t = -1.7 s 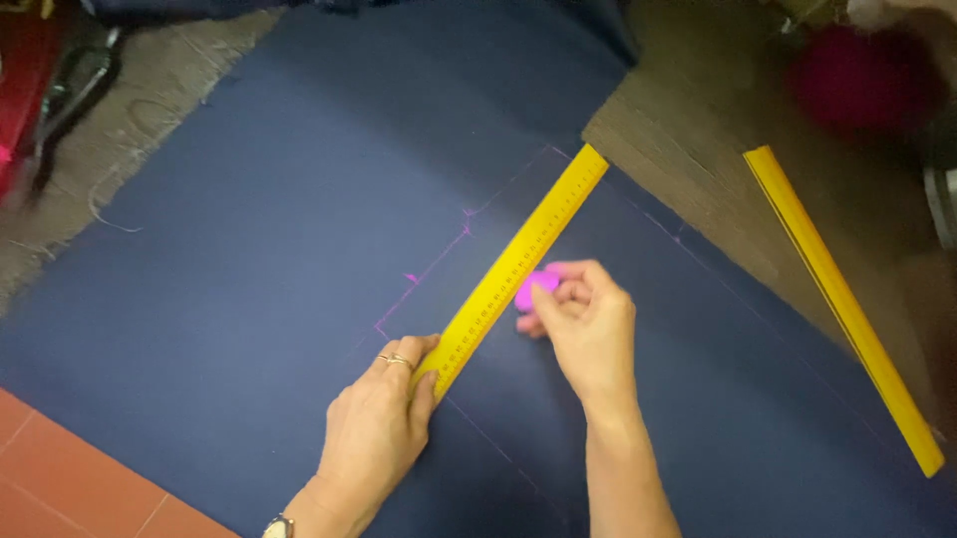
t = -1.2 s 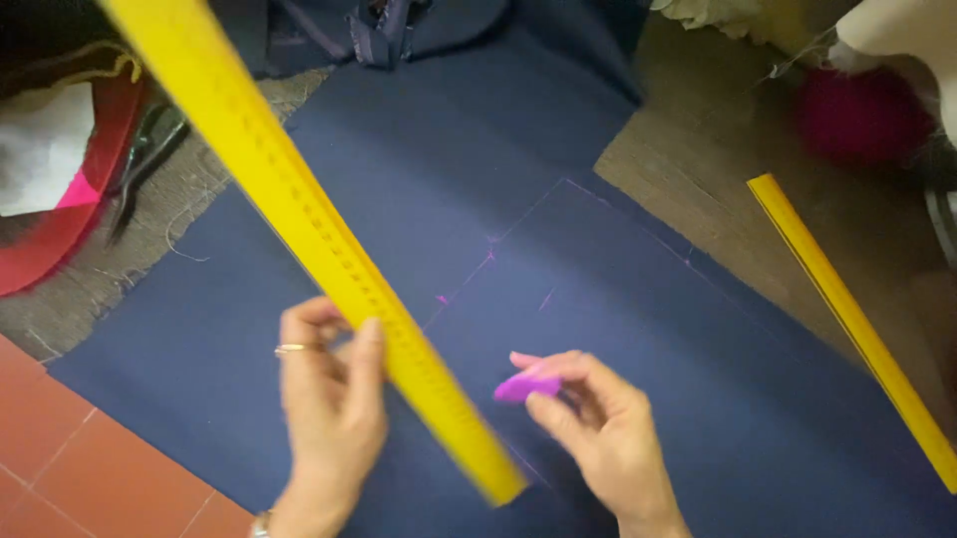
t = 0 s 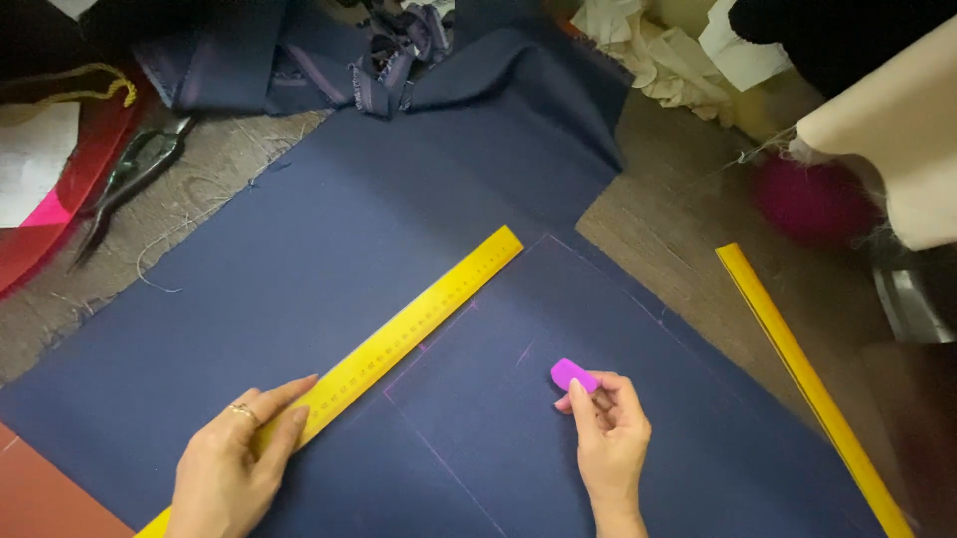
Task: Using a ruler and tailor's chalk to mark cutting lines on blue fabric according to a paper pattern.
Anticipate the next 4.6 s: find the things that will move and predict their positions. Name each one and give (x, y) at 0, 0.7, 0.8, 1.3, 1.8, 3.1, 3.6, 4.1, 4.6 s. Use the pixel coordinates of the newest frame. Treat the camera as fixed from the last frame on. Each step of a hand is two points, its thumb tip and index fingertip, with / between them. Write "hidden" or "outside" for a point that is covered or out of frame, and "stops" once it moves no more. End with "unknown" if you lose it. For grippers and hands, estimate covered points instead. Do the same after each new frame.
yellow ruler: (338, 387) (350, 392) (337, 401) (342, 402) (344, 399) (489, 385) (585, 427) (597, 437) (595, 435)
purple tailor's chalk: (573, 377) (570, 379) (571, 378) (571, 381) (569, 379) (591, 462) (674, 498) (683, 504) (680, 505)
left hand: (296, 413)/(314, 383) (331, 388)/(352, 363) (334, 389)/(355, 363) (334, 398)/(354, 367) (330, 398)/(354, 367) (498, 416)/(489, 410) (487, 365)/(487, 321) (488, 369)/(497, 328) (489, 369)/(499, 330)
right hand: (575, 387)/(578, 381) (573, 390)/(577, 384) (574, 388)/(582, 383) (574, 388)/(581, 384) (571, 390)/(577, 384) (591, 470)/(586, 462) (680, 506)/(677, 503) (687, 509)/(684, 513) (687, 515)/(682, 513)

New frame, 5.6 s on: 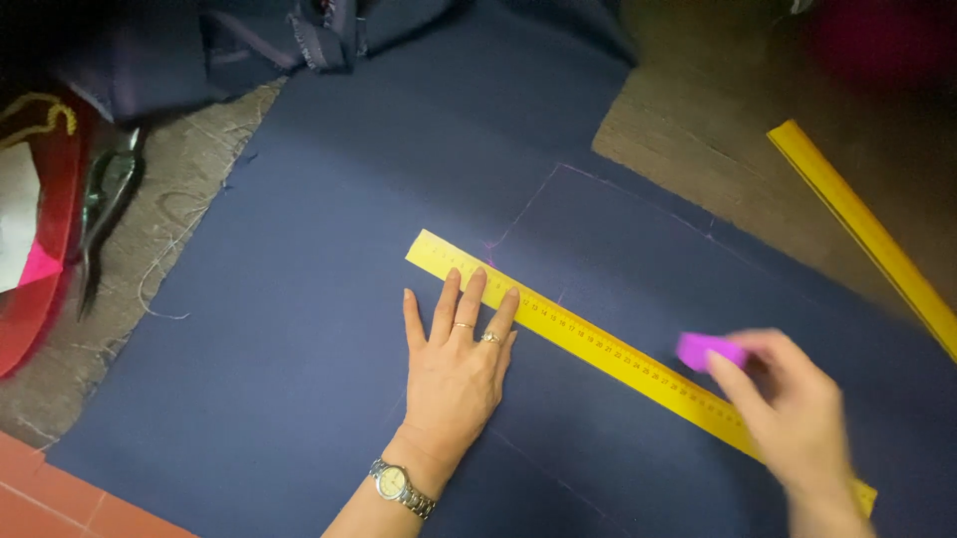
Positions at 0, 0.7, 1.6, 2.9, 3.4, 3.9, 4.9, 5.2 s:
yellow ruler: (631, 369) (621, 365) (628, 362) (625, 363) (615, 367) (615, 365) (612, 358) (604, 360)
purple tailor's chalk: (710, 351) (623, 288) (660, 354) (653, 331) (469, 233) (468, 243) (725, 387) (732, 387)
left hand: (512, 336)/(516, 295) (514, 347)/(509, 301) (514, 350)/(514, 299) (514, 342)/(513, 302) (557, 379)/(541, 317) (562, 389)/(547, 327) (425, 249)/(397, 238) (421, 239)/(402, 242)
right hand: (709, 365)/(711, 355) (623, 299)/(626, 289) (657, 366)/(670, 352) (648, 340)/(655, 331) (461, 238)/(471, 233) (474, 249)/(479, 248) (722, 399)/(724, 386) (735, 397)/(739, 382)

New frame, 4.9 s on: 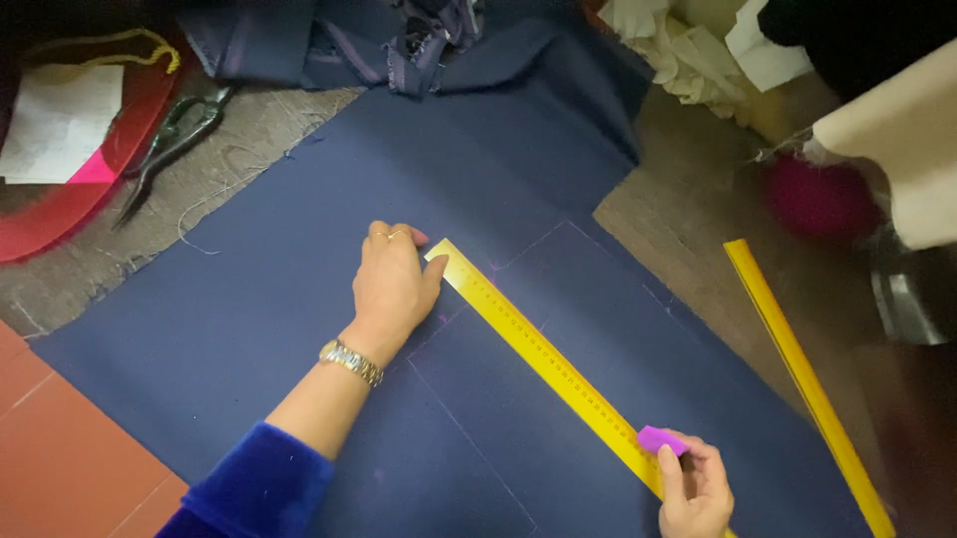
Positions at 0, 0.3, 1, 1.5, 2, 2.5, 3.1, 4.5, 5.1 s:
yellow ruler: (577, 392) (572, 390) (378, 417) (372, 398) (371, 399) (371, 400) (375, 400) (380, 395) (382, 394)
purple tailor's chalk: (661, 441) (667, 440) (572, 246) stops
left hand: (443, 260)/(421, 245) (446, 250)/(429, 248) (351, 468)/(344, 410) (348, 452)/(334, 395) (348, 457)/(332, 399) (346, 457)/(329, 400) (350, 458)/(330, 406) (346, 452)/(345, 416) (348, 452)/(348, 417)
right hand: (657, 450)/(660, 440) (668, 448)/(673, 437) (568, 259)/(570, 251) (575, 242)/(583, 239) stops

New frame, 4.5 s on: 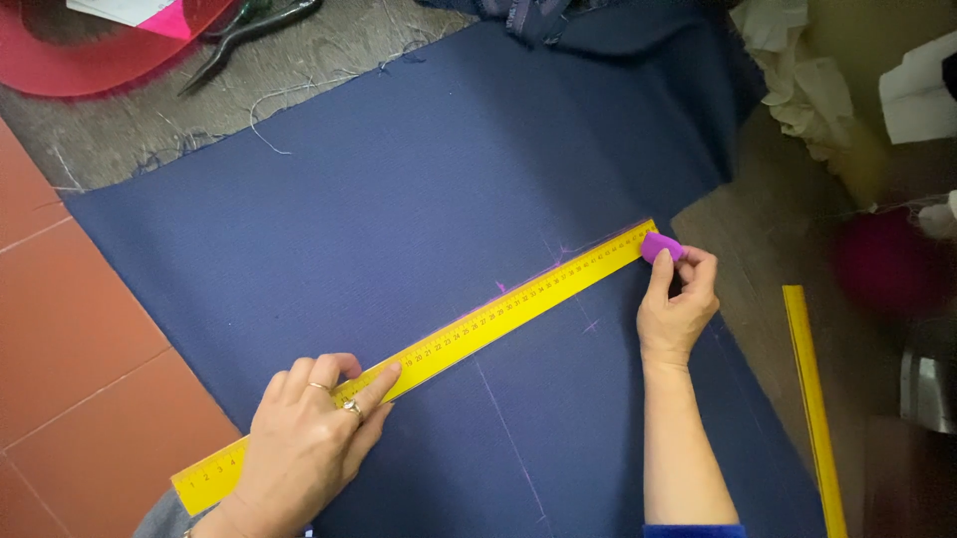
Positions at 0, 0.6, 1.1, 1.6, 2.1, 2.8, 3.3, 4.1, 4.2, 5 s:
purple tailor's chalk: (661, 248) (660, 249) (662, 250) (662, 248) (661, 248) (659, 247) (657, 248) (654, 248) (656, 248) (540, 262)
left hand: (386, 405)/(394, 369) (387, 406)/(397, 371) (386, 404)/(397, 373) (381, 403)/(394, 368) (383, 404)/(394, 366) (382, 404)/(396, 369) (386, 403)/(398, 373) (424, 393)/(422, 381) (497, 388)/(485, 379) (586, 342)/(586, 323)
right hand: (664, 253)/(672, 254) (663, 253)/(672, 254) (666, 254)/(675, 256) (662, 253)/(671, 254) (660, 254)/(670, 254) (657, 253)/(665, 254) (662, 254)/(670, 255) (656, 252)/(663, 253) (658, 254)/(665, 254) (542, 266)/(538, 256)

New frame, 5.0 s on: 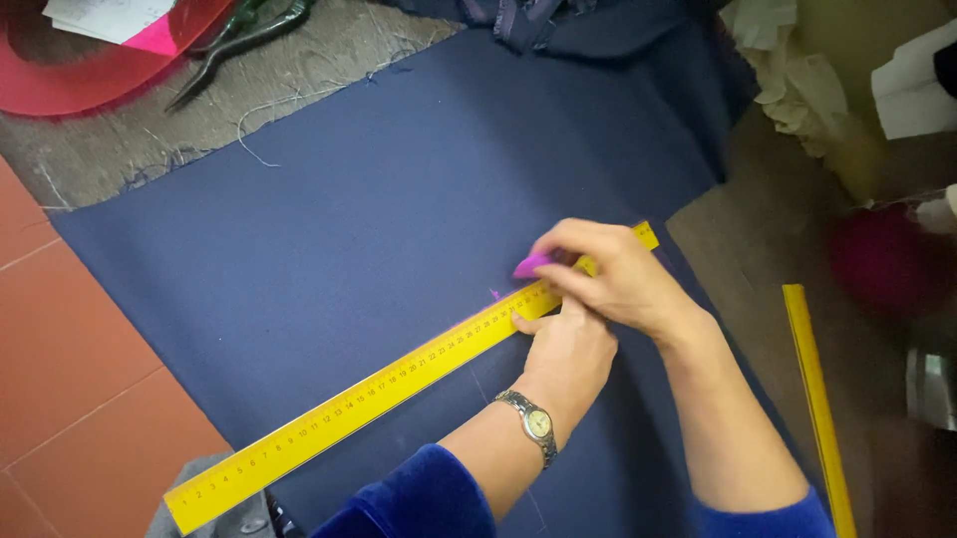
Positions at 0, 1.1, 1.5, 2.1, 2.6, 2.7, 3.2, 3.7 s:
purple tailor's chalk: (532, 266) (493, 295) (561, 257) (604, 233) (623, 248) (631, 259) (635, 280) (639, 279)
left hand: (583, 344)/(583, 326) (585, 341)/(584, 331) (570, 341)/(576, 310) (558, 345)/(579, 308) (561, 346)/(582, 308) (564, 345)/(583, 306) (567, 339)/(583, 299) (430, 393)/(427, 348)
right hand: (535, 270)/(530, 260) (500, 300)/(488, 297) (570, 262)/(559, 261) (616, 236)/(604, 232) (620, 257)/(628, 244) (626, 267)/(637, 258) (631, 284)/(644, 283) (635, 288)/(644, 288)

